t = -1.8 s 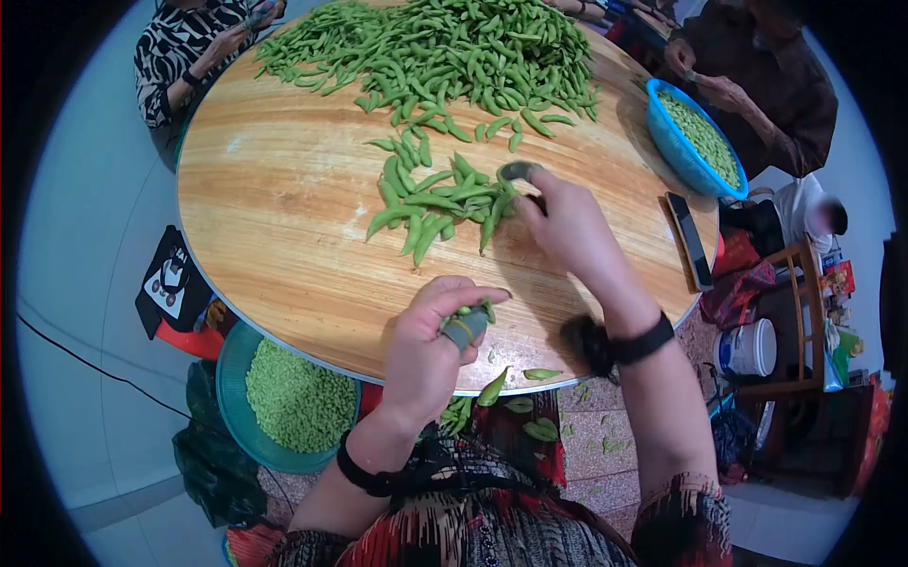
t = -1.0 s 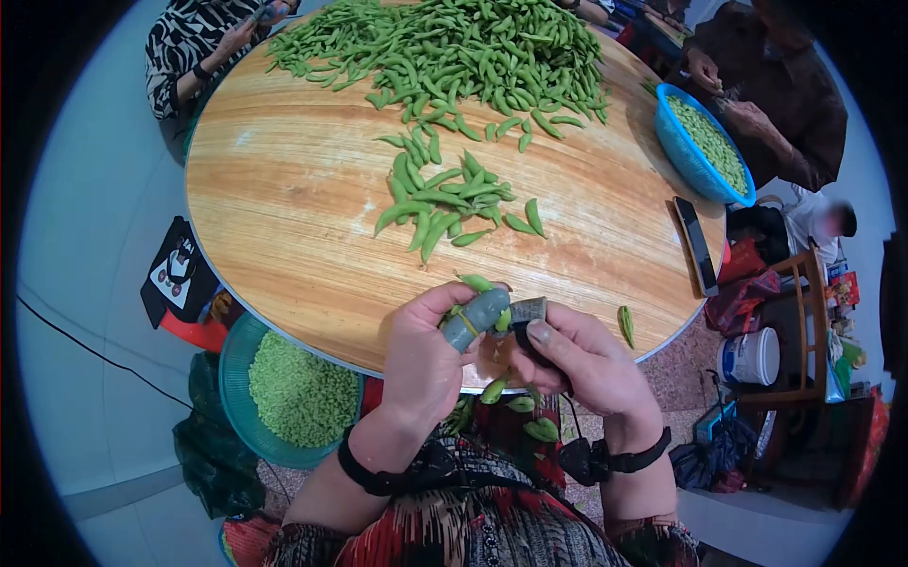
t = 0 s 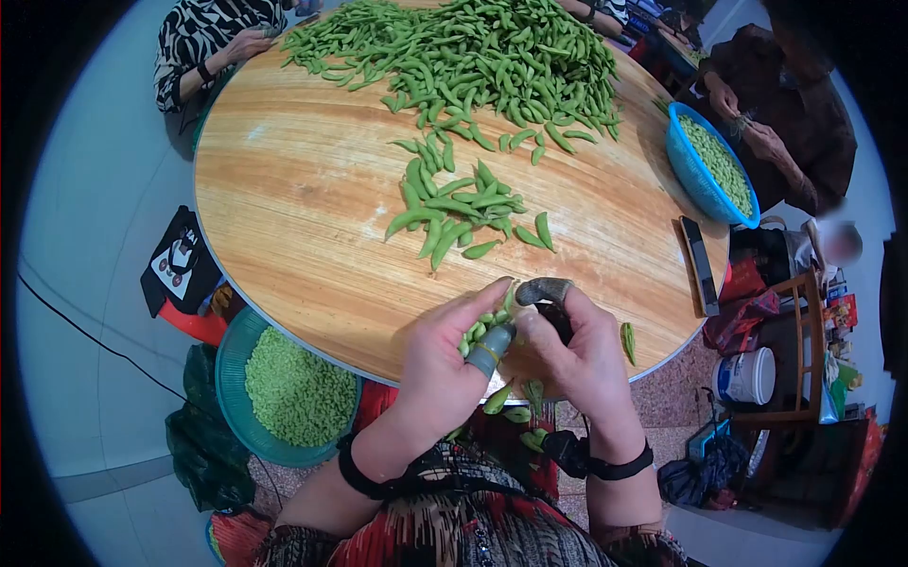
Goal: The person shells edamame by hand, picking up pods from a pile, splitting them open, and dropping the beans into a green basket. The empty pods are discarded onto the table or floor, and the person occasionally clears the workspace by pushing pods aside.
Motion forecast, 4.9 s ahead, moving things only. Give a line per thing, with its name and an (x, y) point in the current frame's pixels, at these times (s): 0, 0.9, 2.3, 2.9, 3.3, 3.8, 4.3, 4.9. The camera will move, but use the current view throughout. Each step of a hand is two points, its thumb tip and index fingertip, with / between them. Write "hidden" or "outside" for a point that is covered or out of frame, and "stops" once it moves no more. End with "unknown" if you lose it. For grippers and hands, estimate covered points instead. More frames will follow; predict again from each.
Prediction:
small black shelling blade: (553, 312) (543, 313) hidden (533, 337) (533, 350) (567, 255) (567, 263) (543, 317)
green edamame pod: (508, 299) (514, 355) hidden hidden hidden hidden hidden hidden
green edamame pod: (481, 249) (481, 249) hidden (506, 337) (510, 352) (486, 339) (548, 359) hidden
green edamame pod: (543, 231) (543, 231) (543, 231) (543, 231) (543, 231) (545, 225) (546, 271) (508, 326)
left hand: (504, 331)/(513, 282) (510, 339)/(516, 282) (263, 390)/(259, 373) (487, 322)/(495, 311) (500, 338)/(504, 332) (471, 343)/(505, 320) (492, 293)/(498, 246) (514, 298)/(513, 289)
right hand: (529, 310)/(527, 311) (523, 319)/(519, 326) (492, 256)/(510, 257) (527, 348)/(530, 376) (530, 340)/(529, 369) (549, 267)/(545, 271) (563, 281)/(549, 276) (546, 328)/(542, 357)

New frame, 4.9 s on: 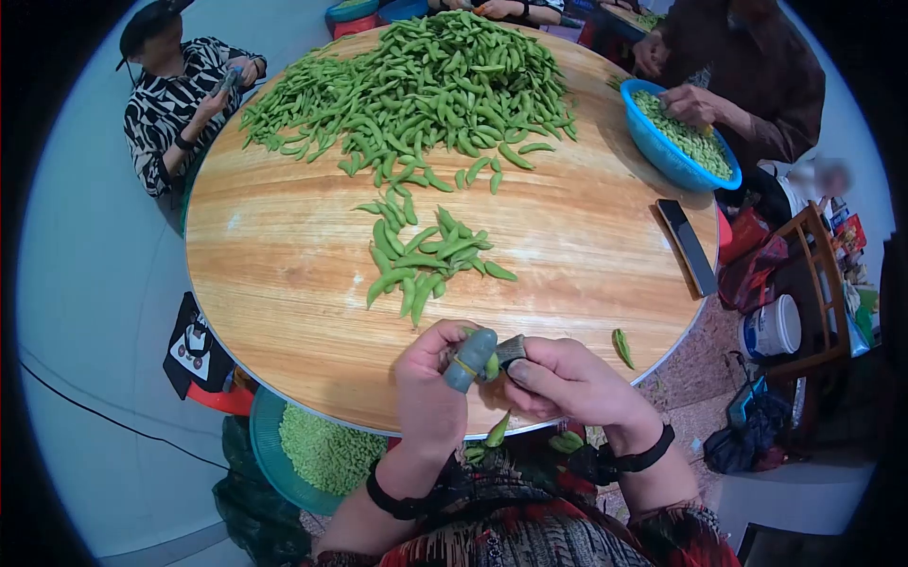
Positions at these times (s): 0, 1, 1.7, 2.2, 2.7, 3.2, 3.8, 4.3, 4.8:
small black shelling blade: (512, 357) hidden (502, 365) (502, 362) (497, 235) (531, 330) (521, 393) (513, 348) (510, 356)
green edamame pod: (498, 271) (497, 271) (477, 363) (462, 357) (498, 386) (535, 399) hidden hidden hidden
green edamame pod: hidden hidden hidden (475, 249) (474, 241) (499, 347) (501, 410) (483, 365) (493, 396)
left hand: (481, 346)/(479, 337) (467, 359)/(480, 324) (465, 361)/(473, 347) (483, 369)/(485, 358) (494, 388)/(513, 367) (490, 372)/(485, 320) (492, 391)/(500, 380) (493, 381)/(486, 342) (497, 408)/(497, 359)
right hand: (516, 368)/(519, 393) (503, 276)/(519, 274) (502, 368)/(504, 394) (495, 367)/(500, 390) (494, 241)/(500, 228) (515, 353)/(507, 353) (517, 389)/(524, 415) (505, 367)/(509, 383) (500, 374)/(493, 369)

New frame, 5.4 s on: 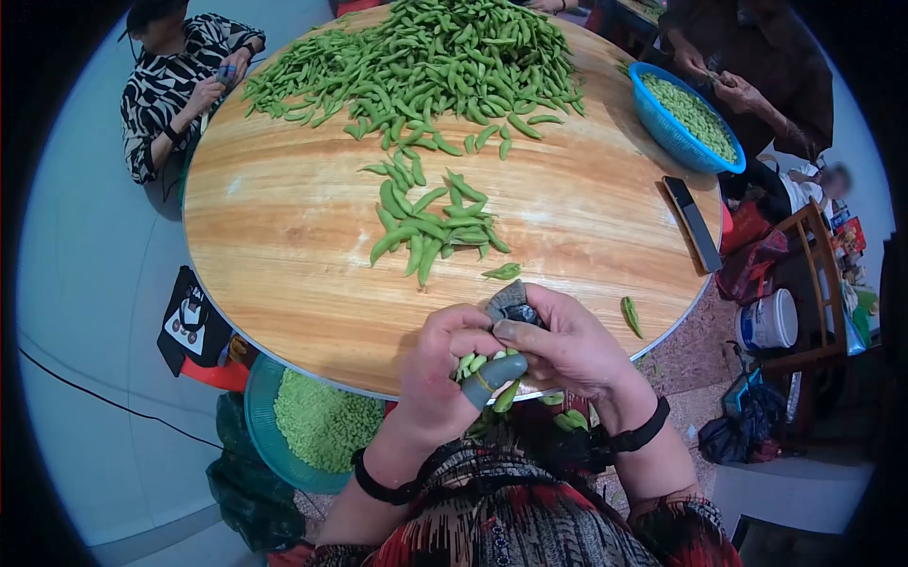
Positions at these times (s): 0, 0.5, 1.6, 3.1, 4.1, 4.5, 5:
small black shelling blade: (519, 309) (519, 310) (547, 260) (525, 332) (543, 311) (554, 316) (550, 302)
green edamame pod: (508, 352) (508, 362) (525, 343) hidden hidden hidden hidden
long green edamame pod: (497, 240) (497, 240) (501, 257) (500, 321) (508, 321) (503, 317) (502, 290)
left hand: (507, 359)/(485, 327) (503, 378)/(504, 348) (491, 335)/(497, 298) (493, 325)/(497, 307) (490, 329)/(491, 308) (470, 320)/(479, 303) (477, 309)/(484, 288)
right hand: (498, 330)/(497, 324) (502, 328)/(497, 313) (529, 274)/(532, 265) (524, 328)/(517, 346) (527, 328)/(528, 322) (528, 333)/(528, 337) (529, 310)/(527, 307)

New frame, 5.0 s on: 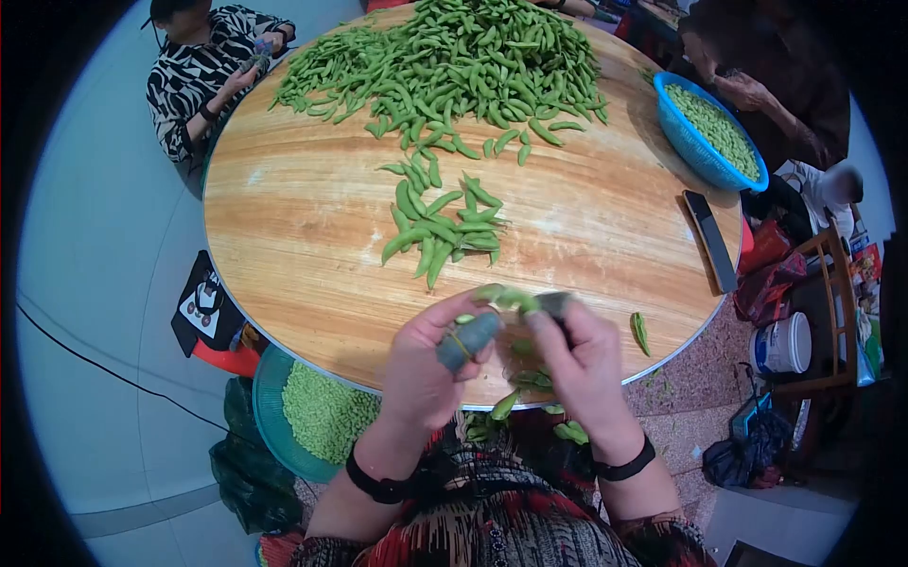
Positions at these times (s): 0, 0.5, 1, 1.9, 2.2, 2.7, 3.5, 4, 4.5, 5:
small black shelling blade: (553, 313) (516, 344) (522, 331) (497, 334) (472, 333) (497, 194) (523, 234) (511, 258) (520, 331) (519, 335)
long green edamame pod: (506, 298) (461, 320) (473, 311) (457, 312) (448, 305) (437, 313) hidden hidden hidden hidden
green edamame pod: hidden hidden hidden hidden hidden (472, 194) (495, 235) (492, 254) (495, 335) (500, 352)
small bunch of edamame pods: (474, 228) (474, 228) (474, 228) (474, 228) (474, 228) (472, 229) (483, 266) (486, 284) (474, 283) (474, 283)
left hand: (479, 315)/(489, 294) (486, 333)/(491, 320) (492, 328)/(484, 304) (447, 339)/(453, 324) (432, 326)/(440, 315) (421, 323)/(425, 315) (480, 373)/(496, 348) (451, 318)/(467, 300) (468, 313)/(479, 293) (477, 333)/(487, 318)
right hand: (531, 320)/(531, 317) (513, 346)/(505, 371) (509, 331)/(502, 343) (487, 353)/(504, 357) (468, 351)/(484, 355) (491, 205)/(498, 193) (514, 246)/(526, 236) (517, 280)/(527, 265) (522, 337)/(523, 358) (519, 343)/(499, 354)

